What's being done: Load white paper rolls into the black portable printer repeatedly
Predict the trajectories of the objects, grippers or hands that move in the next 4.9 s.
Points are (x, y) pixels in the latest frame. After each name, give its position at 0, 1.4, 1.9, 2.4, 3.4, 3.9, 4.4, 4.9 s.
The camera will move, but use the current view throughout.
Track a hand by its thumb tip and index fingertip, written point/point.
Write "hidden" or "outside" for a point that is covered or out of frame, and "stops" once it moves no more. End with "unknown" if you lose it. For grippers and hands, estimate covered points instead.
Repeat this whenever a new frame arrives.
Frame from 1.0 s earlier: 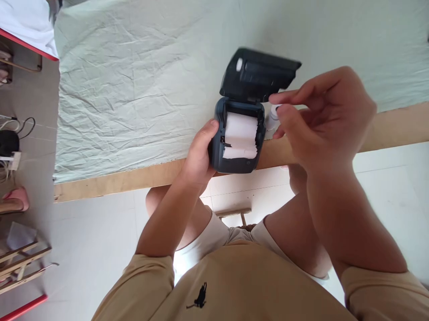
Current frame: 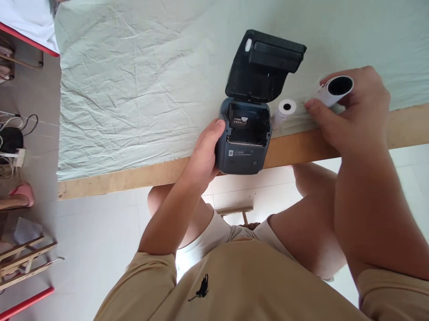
paper roll with narrow core: (284, 111) (255, 120) (245, 133) hidden hidden (247, 128) (315, 106) (286, 115)
left hand: (221, 111)/(235, 128) (236, 117)/(238, 126) (250, 145)/(232, 108) (241, 145)/(233, 111) (205, 105)/(230, 121) (222, 112)/(237, 129) (221, 111)/(236, 127) (220, 112)/(237, 125)
right hand: (299, 108)/(303, 96) (251, 127)/(252, 124) (269, 129)/(265, 121) (250, 138)/(250, 102) (253, 141)/(263, 104) (254, 129)/(249, 123) (281, 115)/(295, 106) (268, 128)/(275, 101)

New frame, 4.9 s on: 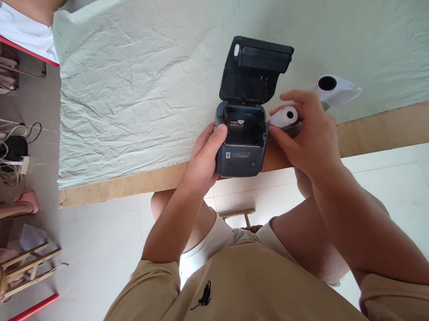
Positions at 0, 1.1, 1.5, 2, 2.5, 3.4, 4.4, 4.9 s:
paper roll with wide black core: (325, 90) (329, 97) (249, 128) (245, 139) hidden hidden (242, 133) (289, 110)
left hand: (217, 117)/(235, 129) (221, 119)/(233, 127) (223, 124)/(232, 126) (247, 148)/(226, 106) (233, 141)/(228, 116) (201, 113)/(226, 125) (222, 118)/(234, 125) (214, 116)/(232, 125)
right hand: (267, 131)/(273, 103) (315, 116)/(325, 84) (256, 124)/(246, 135) (276, 117)/(288, 62) (256, 138)/(281, 156) (267, 129)/(294, 141) (254, 132)/(250, 132) unknown

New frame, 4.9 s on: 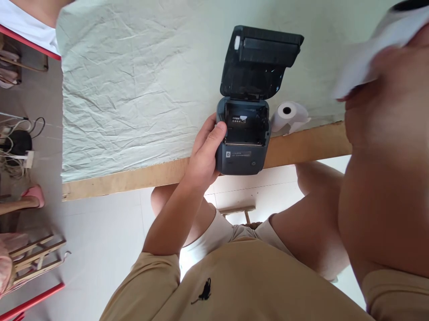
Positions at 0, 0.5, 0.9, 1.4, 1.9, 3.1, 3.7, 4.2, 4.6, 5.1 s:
paper roll with wide black core: (292, 105) (347, 78) (322, 84) stops
paper roll with narrow core: (284, 115) (284, 115) (284, 115) (286, 112) (283, 113) (285, 113) (284, 102) (248, 122) (242, 131) (246, 137)
left hand: (216, 110)/(234, 120) (211, 110)/(234, 120) (219, 113)/(235, 120) (215, 111)/(234, 119) (217, 112)/(234, 119) (218, 112)/(234, 121) (220, 114)/(233, 123) (225, 116)/(233, 124) (239, 132)/(235, 116) (248, 151)/(229, 106)

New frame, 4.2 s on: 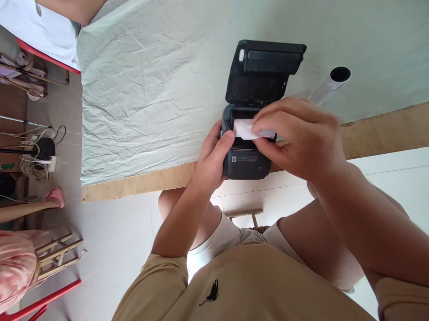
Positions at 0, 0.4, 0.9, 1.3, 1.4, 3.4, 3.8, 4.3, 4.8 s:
paper roll with narrow core: (253, 128) (248, 136) (252, 142) hidden hidden hidden (252, 132) (259, 135) (391, 60)
left hand: (231, 123)/(239, 129) (244, 137)/(240, 121) (254, 156)/(234, 111) (241, 134)/(239, 121) (242, 132)/(240, 121) (222, 115)/(235, 123) (229, 118)/(240, 124) (233, 117)/(242, 125) (227, 116)/(239, 127)
right hand: (260, 125)/(255, 137) (249, 147)/(254, 161) (289, 131)/(300, 73) (254, 140)/(253, 104) (253, 140)/(253, 104) (255, 160)/(257, 107) (287, 100)/(294, 105) (268, 137)/(254, 125) (351, 79)/(364, 66)

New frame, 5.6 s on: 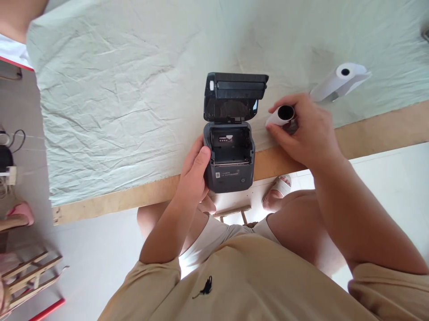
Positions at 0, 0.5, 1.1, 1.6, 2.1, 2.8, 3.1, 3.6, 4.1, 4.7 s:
paper roll with wide black core: (281, 118) (297, 109) (229, 145) (232, 153) hidden hidden hidden (231, 149) (295, 95) (274, 105)
left hand: (208, 138)/(220, 141) (214, 138)/(221, 139) (215, 142)/(221, 141) (234, 169)/(216, 128) (230, 173)/(213, 125) (198, 131)/(213, 141) (189, 127)/(216, 138) (208, 141)/(223, 140) (197, 133)/(218, 142) (200, 133)/(218, 142)
right hand: (269, 125)/(269, 105) (270, 129)/(286, 100) (239, 141)/(230, 153) (264, 141)/(262, 132) (246, 148)/(238, 120) (241, 154)/(235, 121) (244, 151)/(246, 134) (242, 146)/(232, 145) (275, 100)/(281, 95) (283, 108)/(292, 75)

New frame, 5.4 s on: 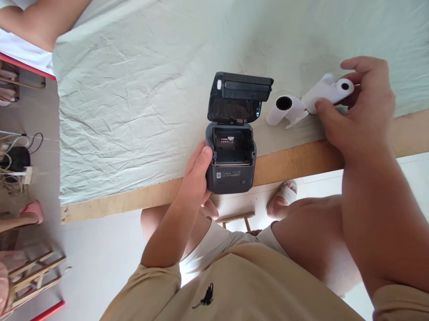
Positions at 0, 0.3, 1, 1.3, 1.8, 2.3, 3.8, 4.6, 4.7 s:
paper roll with narrow core: (330, 94) (331, 96) (320, 108) (238, 143) (228, 158) hidden hidden (232, 154) (233, 154)
left hand: (207, 135)/(224, 145) (207, 136)/(225, 147) (223, 146)/(226, 143) (223, 148)/(227, 141) (236, 173)/(219, 128) (236, 186)/(216, 128) (220, 149)/(222, 139) (208, 138)/(226, 143) (211, 142)/(226, 144)
right hand: (314, 112)/(328, 71) (312, 114)/(324, 73) (291, 117)/(310, 73) (250, 139)/(229, 141) (244, 172)/(241, 176) (255, 157)/(259, 136) (242, 153)/(237, 123) (261, 132)/(265, 121) (253, 130)/(253, 134)

